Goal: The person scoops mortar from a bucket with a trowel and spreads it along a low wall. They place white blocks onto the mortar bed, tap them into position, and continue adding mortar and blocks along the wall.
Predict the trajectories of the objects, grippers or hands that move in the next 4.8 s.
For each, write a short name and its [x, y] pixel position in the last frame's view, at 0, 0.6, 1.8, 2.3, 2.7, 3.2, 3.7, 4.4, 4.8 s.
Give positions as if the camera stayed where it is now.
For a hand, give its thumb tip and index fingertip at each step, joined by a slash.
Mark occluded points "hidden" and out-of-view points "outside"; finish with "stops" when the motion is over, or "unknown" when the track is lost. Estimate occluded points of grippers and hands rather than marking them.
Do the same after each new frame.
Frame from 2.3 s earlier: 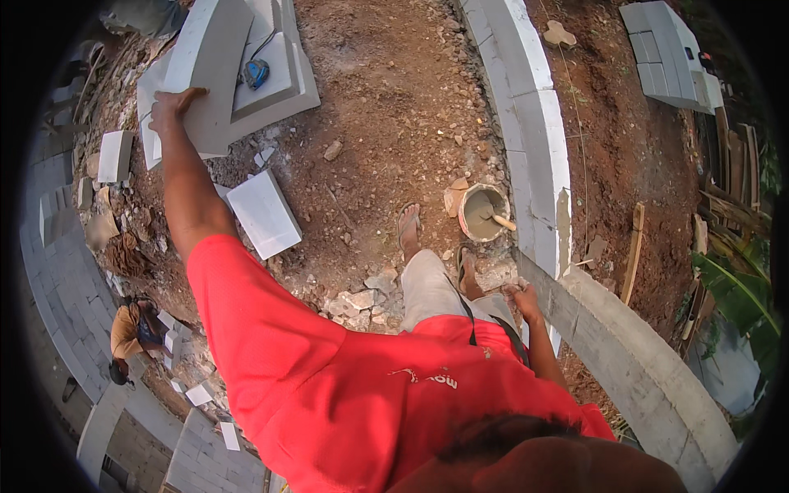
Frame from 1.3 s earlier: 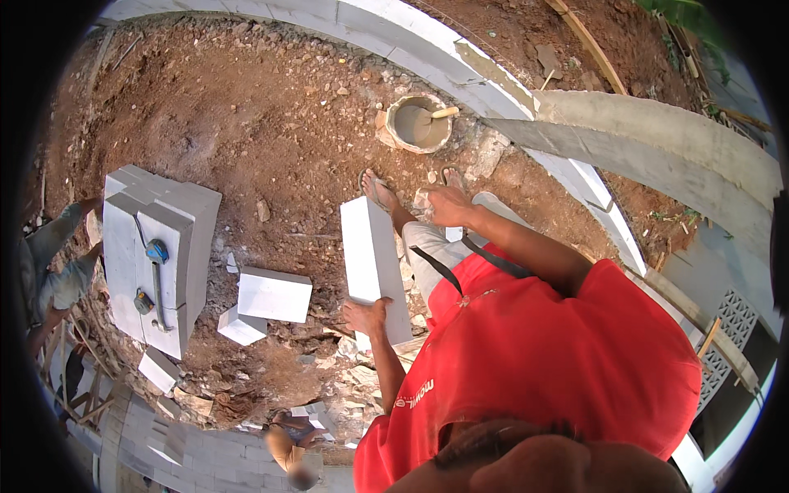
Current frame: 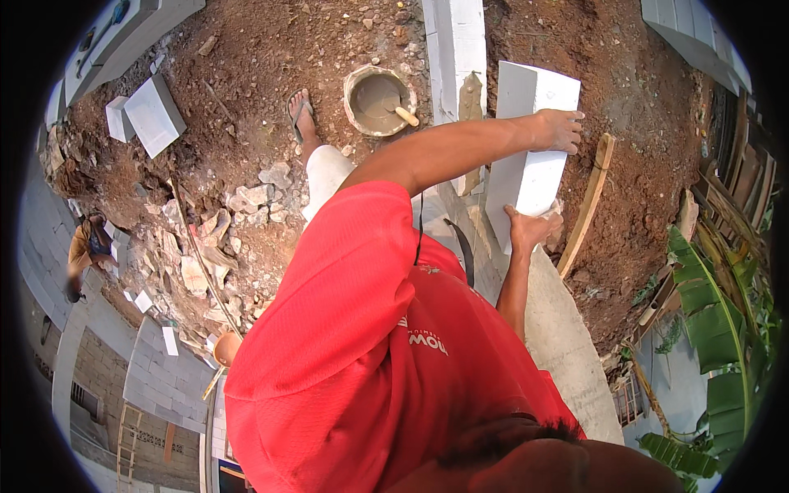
long white concrete block: [533, 150] [511, 156] [319, 71] [338, 48] [322, 53] hidden hidden [353, 35] [352, 27]
wooden-handled trowel: [397, 110] [397, 110] [397, 110] [397, 110] [398, 108] [405, 114] [376, 127] [408, 87] [398, 41]
left hand: [541, 141]/[568, 150] [514, 143]/[540, 148] [312, 117]/[338, 120] [341, 75]/[306, 49] [331, 49]/[313, 21] [341, 44]/[328, 12] [353, 43]/[354, 9] [342, 45]/[338, 12] [344, 42]/[344, 19]
right hand: [507, 207]/[550, 201] [492, 208]/[534, 199] [317, 75]/[348, 69] [377, 20]/[379, 31] [402, 122]/[421, 114] [405, 129]/[413, 122] [378, 140]/[384, 136] [422, 118]/[424, 103] [410, 69]/[411, 52]

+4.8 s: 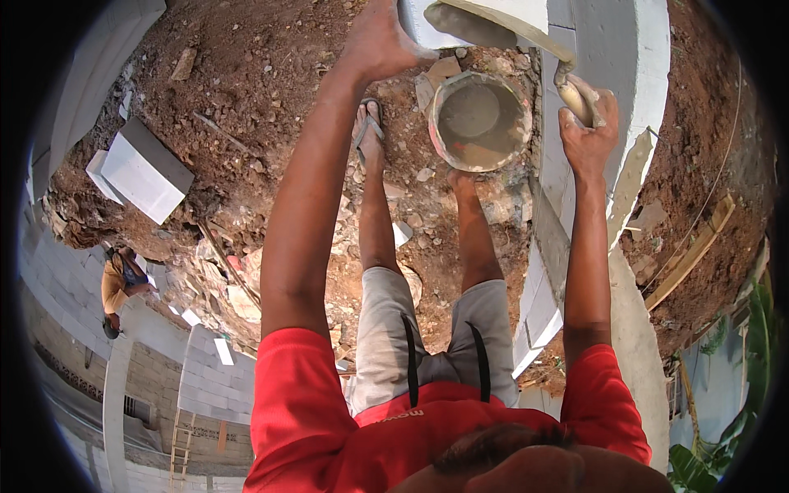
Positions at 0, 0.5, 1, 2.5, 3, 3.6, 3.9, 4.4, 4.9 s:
long white concrete block: [475, 15] [459, 14] outside [386, 79] [583, 18] [716, 235] [663, 232] [639, 211] [637, 206]
wooden-handled trowel: [549, 52] [559, 66] [481, 92] hidden hidden [482, 147] stops
left hand: [465, 47]/outside [457, 44]/outside [441, 19]/outside [336, 177]/[287, 119] outside [721, 251]/[697, 211] [658, 235]/[620, 204] [624, 217]/[595, 201] [623, 211]/[594, 204]
right hand: [568, 109]/[575, 83] [545, 104]/[559, 96] [481, 126]/[476, 131] [412, 30]/[414, 56] unknown

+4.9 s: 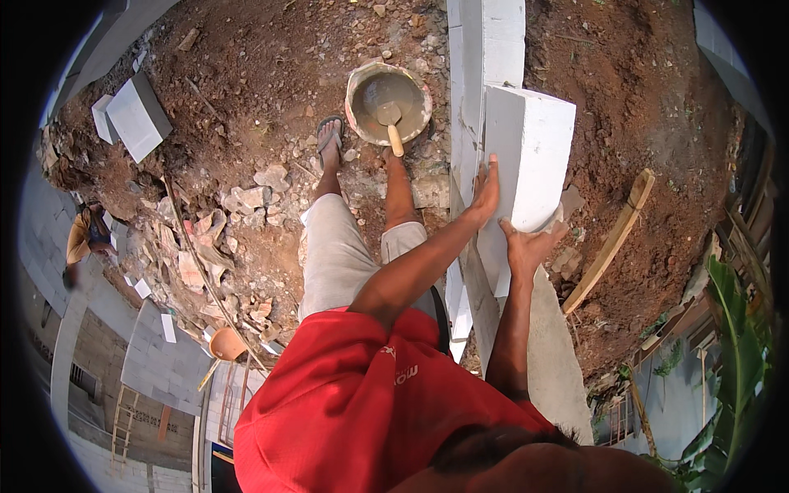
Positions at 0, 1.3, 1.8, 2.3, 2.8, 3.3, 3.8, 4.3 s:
long white concrete block: [525, 166] [537, 152] [525, 149] [518, 159] [514, 156] [523, 171] [509, 178] [509, 178]
left hand: [494, 158]/[481, 166] [561, 124]/[551, 110] [543, 173]/[548, 143] [489, 88]/[486, 93] [489, 83]/[482, 87] [237, 167]/[223, 163] [160, 114]/[165, 112] [204, 121]/[204, 124]
right hand: [502, 224]/[557, 207] [507, 156]/[569, 141] [507, 164]/[573, 150] [504, 174]/[557, 173] [509, 174]/[554, 173] [461, 172]/[479, 156] [391, 193]/[392, 181] [395, 161]/[399, 157]

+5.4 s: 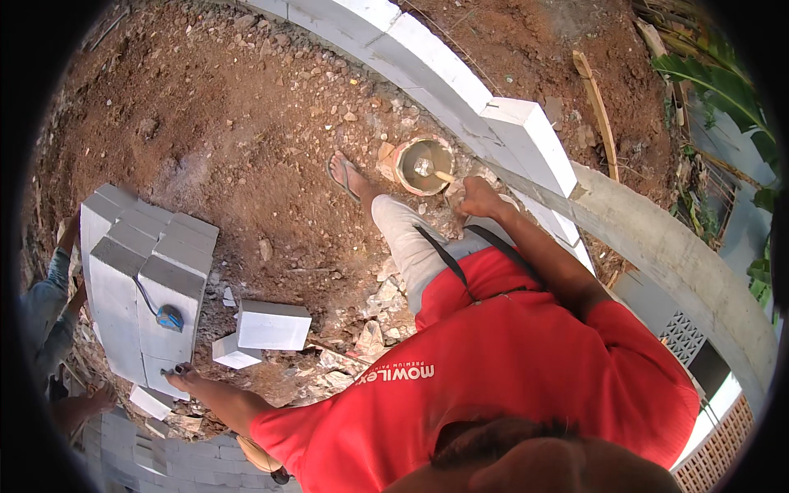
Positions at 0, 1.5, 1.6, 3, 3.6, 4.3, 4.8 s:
metal claw hammer: [181, 370] [556, 181] [556, 178] [511, 174] [486, 126] [522, 211] [528, 186]
left hand: [166, 367]/[171, 366] [519, 129]/[512, 108] [518, 128]/[510, 107] [530, 122]/[525, 106] [539, 126]/[535, 103] [543, 156]/[556, 151] [534, 159]/[553, 161]
right hand: [463, 202]/[465, 195] [527, 181]/[516, 187] [527, 178]/[516, 184] [489, 164]/[480, 156] [475, 112]/[468, 107] [506, 189]/[500, 177] [515, 170]/[513, 160]

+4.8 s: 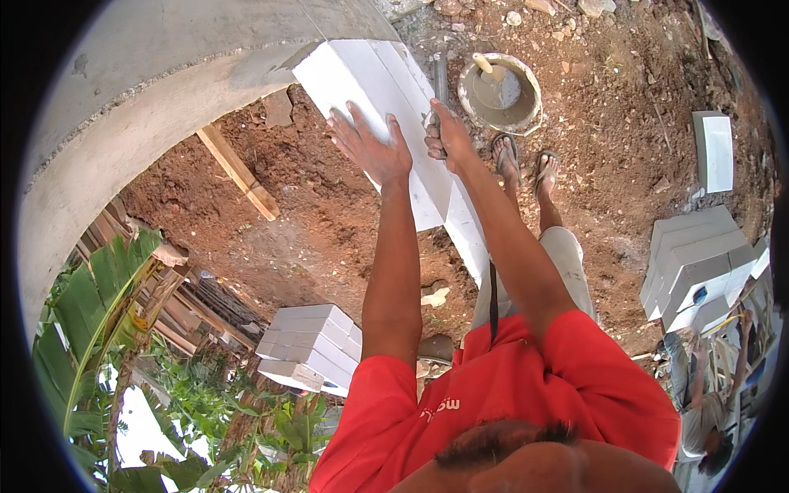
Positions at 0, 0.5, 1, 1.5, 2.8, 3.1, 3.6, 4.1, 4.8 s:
metal claw hammer: [440, 96] [440, 60] [372, 68] [394, 72] [452, 158] [428, 148] [385, 76] [395, 89] [369, 126]
left hand: [394, 114]/[348, 101] [400, 114]/[356, 99] [405, 109]/[362, 92] [404, 106]/[363, 92] [391, 181]/[386, 185] [385, 168]/[372, 172] [398, 125]/[365, 119] [399, 129]/[366, 122] [380, 133]/[351, 135]
right hand: [432, 100]/[434, 121] [449, 136]/[462, 124] [420, 96]/[439, 82] [453, 130]/[455, 110] [491, 176]/[504, 167] [467, 185]/[479, 167] [428, 113]/[445, 105] [417, 123]/[447, 114] [411, 155]/[429, 141]

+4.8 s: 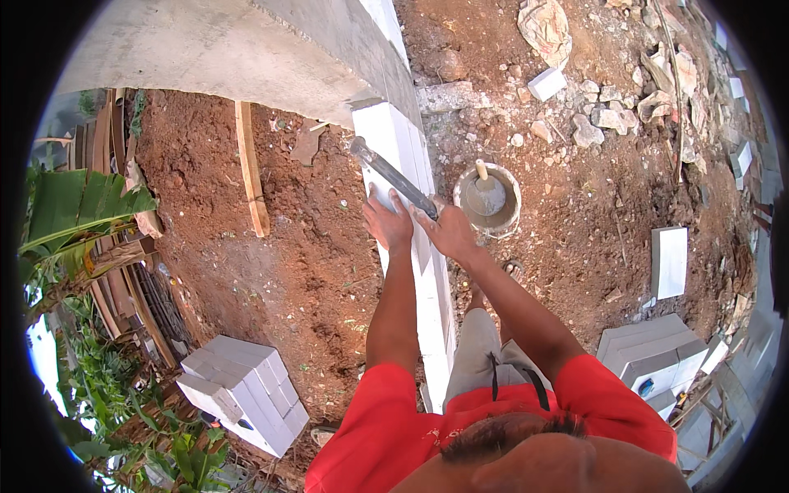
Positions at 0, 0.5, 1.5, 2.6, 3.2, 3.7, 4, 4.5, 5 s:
metal claw hammer: [394, 177] [407, 172] [535, 332] [510, 288] [541, 233] [494, 305] [463, 300] [468, 371] [461, 377]
short cut white block: hidden hidden hidden hidden [618, 452] [618, 452] [618, 452] [618, 452] [631, 437]
left hand: [395, 191]/[372, 185] [397, 191]/[374, 185] [408, 271]/[400, 253] [422, 368]/[420, 369] [506, 383]/[513, 381] [475, 393]/[473, 394] [493, 407]/[495, 405] [576, 385]/[599, 371] [629, 420]/[665, 409]
right hand: [418, 209]/[432, 207] [431, 205]/[447, 202] [537, 349]/[545, 351] [526, 307]/[533, 305] [537, 227]/[542, 225] [509, 257]/[510, 248] [477, 286]/[473, 277] [465, 363]/[457, 360] [454, 370]/[448, 365]

